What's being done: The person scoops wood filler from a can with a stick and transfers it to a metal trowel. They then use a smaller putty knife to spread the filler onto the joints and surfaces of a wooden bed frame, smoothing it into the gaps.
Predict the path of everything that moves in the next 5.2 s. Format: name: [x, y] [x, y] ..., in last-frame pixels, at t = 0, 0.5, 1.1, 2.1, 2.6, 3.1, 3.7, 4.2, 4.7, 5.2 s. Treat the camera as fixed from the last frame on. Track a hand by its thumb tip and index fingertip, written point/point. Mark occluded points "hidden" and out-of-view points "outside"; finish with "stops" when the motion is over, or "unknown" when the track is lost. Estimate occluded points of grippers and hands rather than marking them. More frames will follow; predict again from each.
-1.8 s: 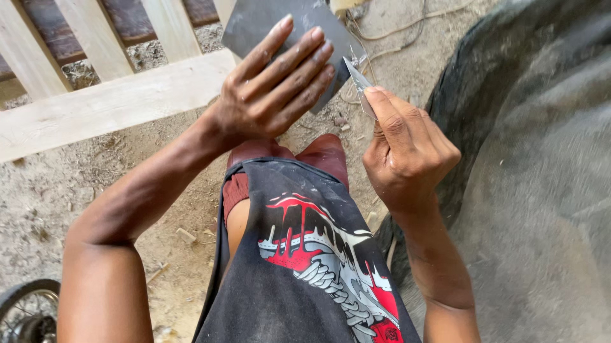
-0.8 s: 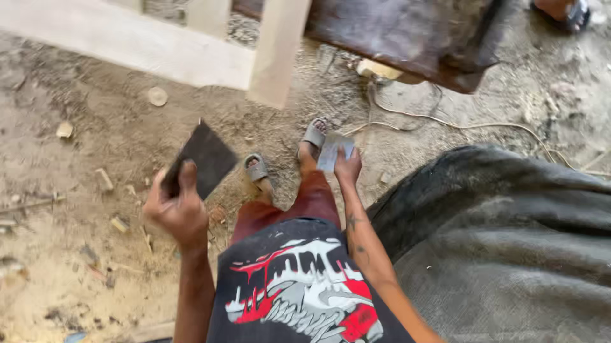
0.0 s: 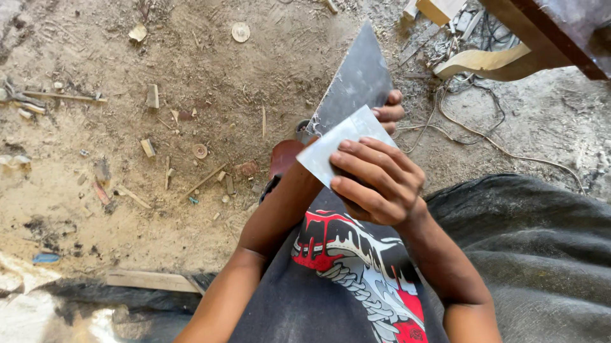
large dark metal trowel plate: [355, 84] [360, 102] [355, 94] [351, 91] [357, 122] [321, 111] [314, 131] [333, 96] [443, 57] outside
small silver putty knife blade: [346, 148] [364, 161] [339, 143] [338, 141] [433, 43] [476, 86] [565, 37] [405, 162] [482, 20] outside
left hand: [360, 88]/[391, 98] [371, 99]/[400, 112] [357, 97]/[381, 103] [353, 86]/[370, 98] [362, 75]/[369, 108] [304, 78]/[315, 83] [301, 100]/[310, 108] [329, 81]/[332, 79] [436, 44]/[444, 46] outside
right hand: [335, 178]/[338, 175] [341, 194]/[336, 192] [314, 175]/[314, 170] [320, 156]/[312, 145] [429, 46]/[438, 36] [508, 64]/[499, 70] [592, 24]/[593, 49] [419, 150]/[418, 152] [516, 24]/[502, 20] outside

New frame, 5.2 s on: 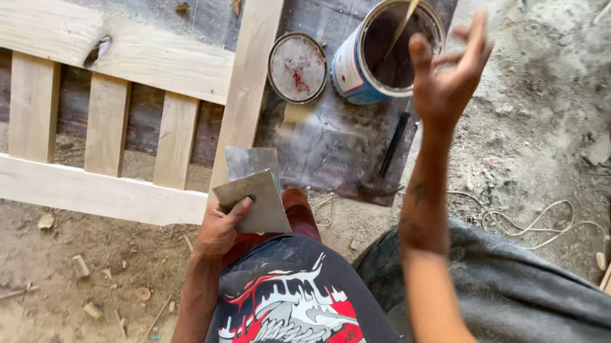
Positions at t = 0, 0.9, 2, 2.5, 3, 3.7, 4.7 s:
large dark metal trowel plate: [254, 203] [265, 137] [300, 57] [329, 39] [304, 41] [308, 48] [293, 81]
small silver putty knife blade: [252, 168] [257, 96] [276, 23] [297, 7] [272, 9] [274, 20] [258, 55]
long flat wooden stick: [407, 17] [447, 61] [499, 91] [499, 93] [399, 119] [475, 100] [423, 34]
left hand: [247, 199]/[253, 189] [253, 127]/[259, 126] [271, 43]/[290, 50] [297, 25]/[319, 46] [273, 27]/[299, 35] [280, 37]/[300, 58] [265, 75]/[282, 97]
right hand: [415, 44]/[462, 20] [456, 50]/[445, 49] [562, 126]/[551, 113] [596, 134]/[579, 119] [435, 170]/[431, 165] [507, 171]/[494, 159] [472, 33]/[464, 26]

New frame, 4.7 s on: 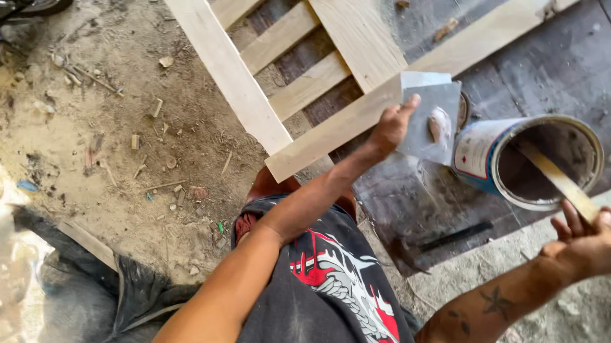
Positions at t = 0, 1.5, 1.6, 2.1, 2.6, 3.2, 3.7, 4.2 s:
large dark metal trowel plate: [429, 122] [487, 112] [485, 111] [486, 108] [489, 116] [448, 107] [370, 157] [335, 158]
small silver putty knife blade: [425, 82] [479, 76] [470, 73] [473, 66] [489, 73] [451, 68] [399, 118] [420, 150]
long flat wooden stick: [563, 183] [559, 248] [533, 247] [575, 266] outside outside [588, 146] [588, 146]
left hand: [414, 99]/[409, 125] [472, 90]/[485, 109] [473, 87]/[473, 114] [473, 90]/[459, 118] [472, 95]/[486, 110] [435, 87]/[450, 98] [367, 124]/[378, 139] [338, 130]/[345, 145]
right hand: [608, 221]/[607, 209] [571, 328]/[579, 325] [533, 310]/[532, 300] outside outside outside [433, 156]/[419, 140] [430, 149]/[434, 147]

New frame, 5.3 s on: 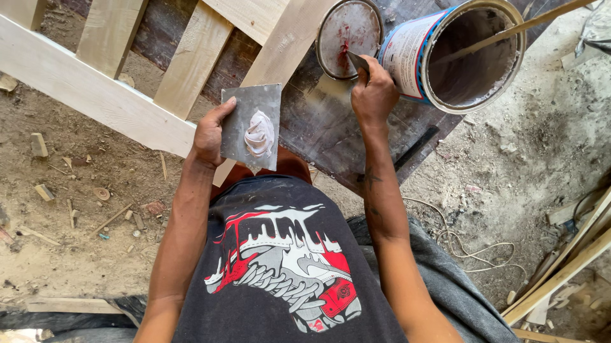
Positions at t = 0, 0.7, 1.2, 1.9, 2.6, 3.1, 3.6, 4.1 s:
large dark metal trowel plate: [251, 126] [239, 106] [174, 120] [71, 155] [67, 160] [48, 185] [64, 171] [1, 167]
small silver putty knife blade: [359, 65] [327, 98] [176, 170] [38, 205] [17, 213] outside [19, 197] [1, 211]
left hand: [230, 100]/[250, 104] [208, 84]/[232, 83] [139, 91]/[172, 91] [24, 127]/[79, 124] [6, 121]/[66, 121] outside/[40, 125] [1, 136]/[60, 124] outside/[13, 134]
right hand: [361, 66]/[361, 55] [325, 108]/[326, 97] [196, 160]/[169, 157] [61, 208]/[43, 197] [33, 208]/[23, 201] [15, 239]/outside [36, 229]/[33, 218] [8, 227]/[11, 217]

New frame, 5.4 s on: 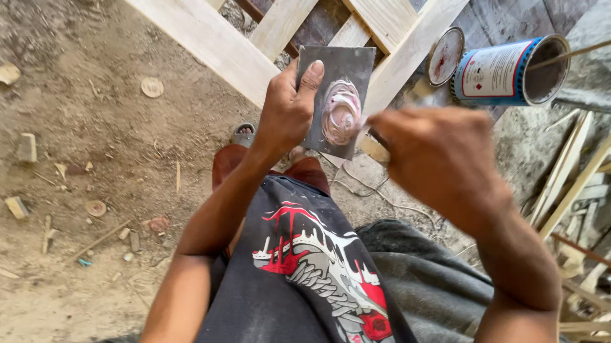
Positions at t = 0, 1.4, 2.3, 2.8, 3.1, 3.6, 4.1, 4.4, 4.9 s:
large dark metal trowel plate: [333, 99] [347, 120] [345, 141] [354, 149] [387, 185] [428, 294] [410, 289] [387, 281] [367, 271]
small silver putty knife blade: [372, 128] [353, 147] [421, 140] [419, 178] [473, 236] [463, 321] [442, 315] [407, 298] [384, 296]
left hand: [326, 75]/[339, 82] [329, 84]/[339, 88] [328, 98]/[345, 103] [347, 107]/[364, 117] [394, 143]/[398, 152] [448, 275]/[440, 274] [437, 282]/[417, 274] [416, 268]/[399, 266] [401, 261]/[386, 253]
right hand: [388, 137]/[375, 134] [387, 131]/[377, 140] [399, 159]/[396, 154] [389, 190]/[391, 188] [475, 245]/[490, 238] [471, 319]/[472, 308] [444, 315]/[452, 312] [410, 296]/[417, 291] [389, 295]/[390, 284]

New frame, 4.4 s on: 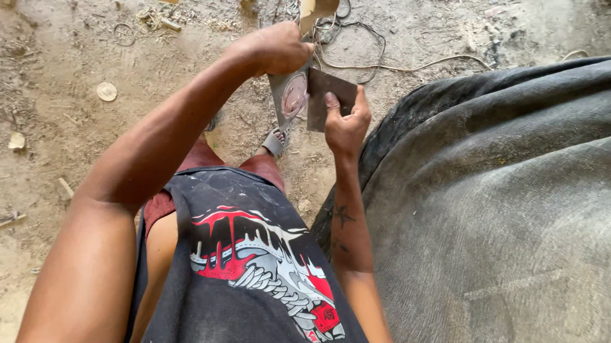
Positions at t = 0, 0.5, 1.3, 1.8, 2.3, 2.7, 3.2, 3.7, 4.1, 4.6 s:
large dark metal trowel plate: [291, 91] [284, 104] [226, 23] outside outside outside outside outside outside outside
small silver putty knife blade: [331, 99] [309, 117] [243, 59] outside outside outside outside outside outside outside
left hand: [309, 44]/[294, 62] [314, 63]/[297, 69] outside/[209, 7] outside outside outside outside outside outside outside
right hand: [329, 90]/[343, 82] [306, 109]/[314, 101] [244, 67]/[243, 55] outside outside outside outside outside outside outside

